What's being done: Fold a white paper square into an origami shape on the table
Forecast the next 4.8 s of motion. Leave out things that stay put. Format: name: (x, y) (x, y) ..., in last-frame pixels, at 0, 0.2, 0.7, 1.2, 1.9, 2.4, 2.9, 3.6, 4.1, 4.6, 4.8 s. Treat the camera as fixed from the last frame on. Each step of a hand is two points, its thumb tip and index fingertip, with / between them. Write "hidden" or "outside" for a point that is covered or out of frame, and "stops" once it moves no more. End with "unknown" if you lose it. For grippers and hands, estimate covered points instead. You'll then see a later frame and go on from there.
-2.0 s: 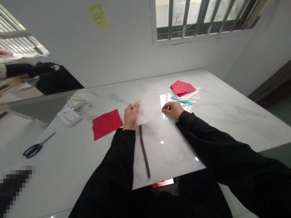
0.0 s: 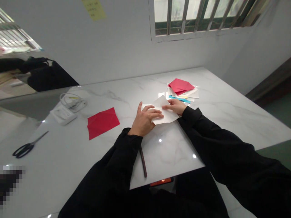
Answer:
white paper square: (161, 111) (163, 117) (163, 121) stops
left hand: (157, 121)/(163, 118) (160, 127)/(163, 125) (161, 128)/(162, 128) (158, 132)/(160, 131) (159, 131)/(157, 133) (157, 128)/(158, 122) (158, 126)/(159, 127) stops
right hand: (161, 108)/(161, 107) (160, 112)/(159, 112) (162, 113)/(161, 113) (162, 111)/(163, 112) (163, 113)/(161, 112) (163, 114)/(161, 113) (163, 114)/(161, 113) (163, 115)/(160, 114) (163, 116)/(160, 114) (161, 118)/(159, 115) (161, 119)/(159, 115)

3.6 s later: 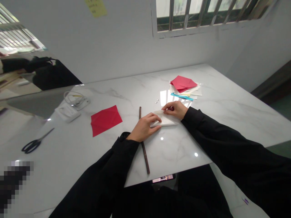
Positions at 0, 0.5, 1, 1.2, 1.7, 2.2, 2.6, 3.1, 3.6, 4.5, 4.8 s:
left hand: (161, 126)/(162, 123) (161, 125)/(162, 123) (161, 125)/(162, 123) (161, 125)/(162, 123) (160, 125)/(162, 123) (160, 125)/(162, 122) (160, 127)/(161, 125) (160, 129)/(161, 127) (161, 124)/(162, 122) (162, 124)/(163, 112) (163, 123)/(161, 108)
right hand: (165, 112)/(162, 111) (165, 113)/(162, 112) (163, 115)/(161, 112) (163, 116)/(161, 112) (163, 111)/(162, 113) (163, 115)/(161, 112) (164, 114)/(161, 112) (163, 113)/(161, 111) (163, 114)/(160, 112) (163, 117)/(160, 110) (163, 118)/(159, 110)

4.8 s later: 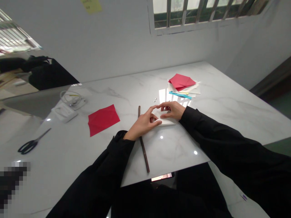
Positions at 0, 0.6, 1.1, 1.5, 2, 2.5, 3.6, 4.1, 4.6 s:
left hand: (161, 122)/(159, 107) (165, 125)/(167, 107) (164, 129)/(167, 130) (165, 130)/(166, 131) (164, 131)/(166, 129) (162, 122)/(158, 125) (159, 125)/(157, 125) (150, 123)/(154, 124) (143, 116)/(150, 118)
right hand: (161, 117)/(157, 109) (162, 117)/(158, 110) (163, 113)/(159, 107) (163, 113)/(159, 107) (164, 113)/(162, 107) (163, 112)/(161, 109) (165, 110)/(162, 107) (167, 110)/(160, 104) (172, 117)/(164, 115)

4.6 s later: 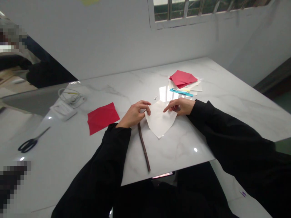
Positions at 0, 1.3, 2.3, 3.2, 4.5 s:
white paper square: (160, 119) (159, 106) stops
left hand: (143, 114)/(150, 116) (157, 116)/(155, 118) (154, 112)/(155, 104) (152, 119)/(155, 110) (157, 112)/(159, 107)
right hand: (173, 115)/(165, 113) (164, 113)/(167, 114) (165, 113)/(168, 112) (165, 109)/(169, 111) (165, 110)/(167, 110)

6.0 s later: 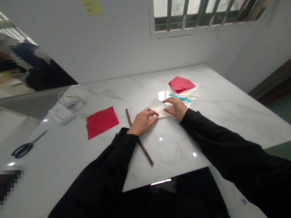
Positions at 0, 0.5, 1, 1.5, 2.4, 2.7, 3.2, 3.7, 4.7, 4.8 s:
white paper square: (159, 109) (160, 109) (161, 109) (159, 109) (159, 121) (159, 121) (159, 123) stops
left hand: (158, 118)/(159, 117) (158, 118)/(159, 117) (158, 118)/(159, 117) (156, 119)/(158, 118) (151, 118)/(154, 118) (151, 119)/(155, 119) (151, 120)/(155, 119) (155, 130)/(157, 121) stops
right hand: (164, 109)/(162, 104) (165, 107)/(162, 100) (171, 104)/(167, 103) (169, 113)/(166, 114) (173, 115)/(164, 117) (169, 120)/(167, 123) (170, 124)/(168, 126) stops

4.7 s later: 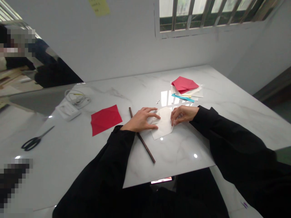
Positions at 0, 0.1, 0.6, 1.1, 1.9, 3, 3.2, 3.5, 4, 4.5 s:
left hand: (157, 128)/(160, 120) (157, 128)/(160, 120) (157, 128)/(161, 120) (157, 128)/(161, 119) (158, 127)/(162, 120) (158, 118)/(161, 118) (158, 118)/(161, 118) (158, 118)/(161, 117) (157, 118)/(161, 116) (157, 120)/(160, 114)
right hand: (174, 125)/(172, 126) (173, 125)/(172, 125) (166, 121)/(163, 119) (164, 123)/(161, 116) (164, 122)/(163, 122) (165, 122)/(163, 122) (166, 122)/(163, 122) (165, 122)/(163, 121) (166, 120)/(164, 119) (167, 119)/(165, 119)

